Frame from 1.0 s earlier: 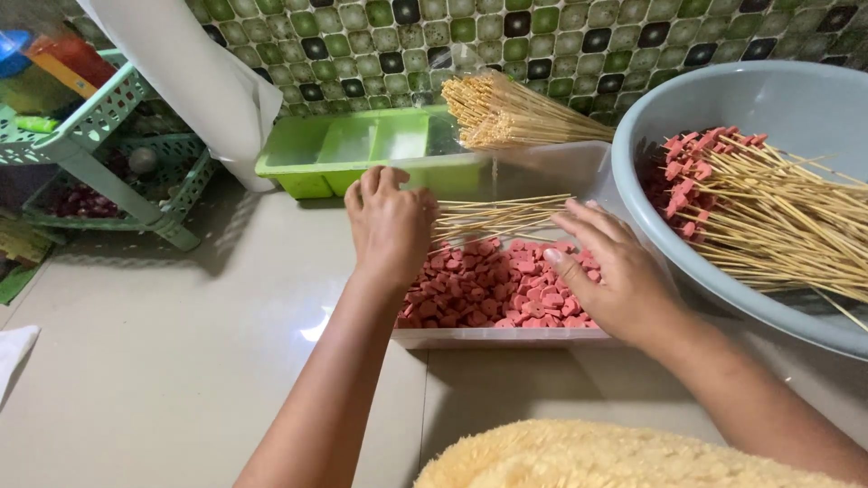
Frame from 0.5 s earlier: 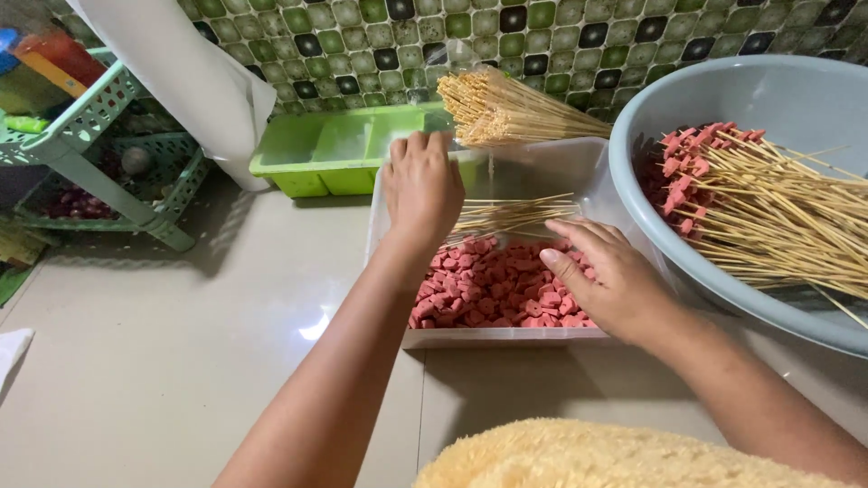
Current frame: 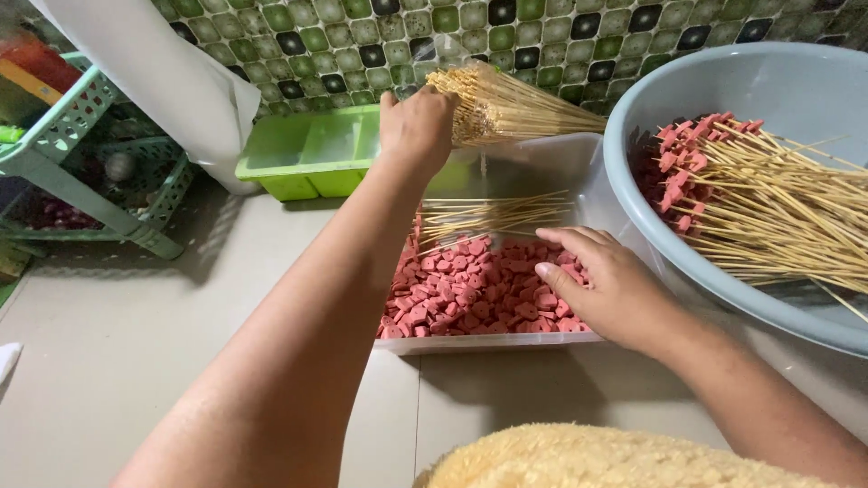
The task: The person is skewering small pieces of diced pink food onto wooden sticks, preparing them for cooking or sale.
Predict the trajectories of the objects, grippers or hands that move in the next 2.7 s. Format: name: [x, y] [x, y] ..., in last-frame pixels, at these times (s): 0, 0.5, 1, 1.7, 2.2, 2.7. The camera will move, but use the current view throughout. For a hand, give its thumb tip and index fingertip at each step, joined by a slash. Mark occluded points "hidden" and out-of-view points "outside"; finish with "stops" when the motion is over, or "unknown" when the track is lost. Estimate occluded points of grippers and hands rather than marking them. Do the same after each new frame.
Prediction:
thin wooden skewer: hidden hidden hidden [559, 184] [522, 193] [495, 233]
left hand: [426, 122]/[450, 117] [422, 94]/[437, 120] [414, 88]/[419, 82] [596, 295]/[595, 295] [517, 305]/[503, 279] [464, 275]/[479, 253]
right hand: [544, 268]/[538, 234] [543, 271]/[535, 240] [544, 272]/[534, 253] [571, 244]/[557, 228] [580, 257]/[550, 240] [554, 263]/[540, 269]

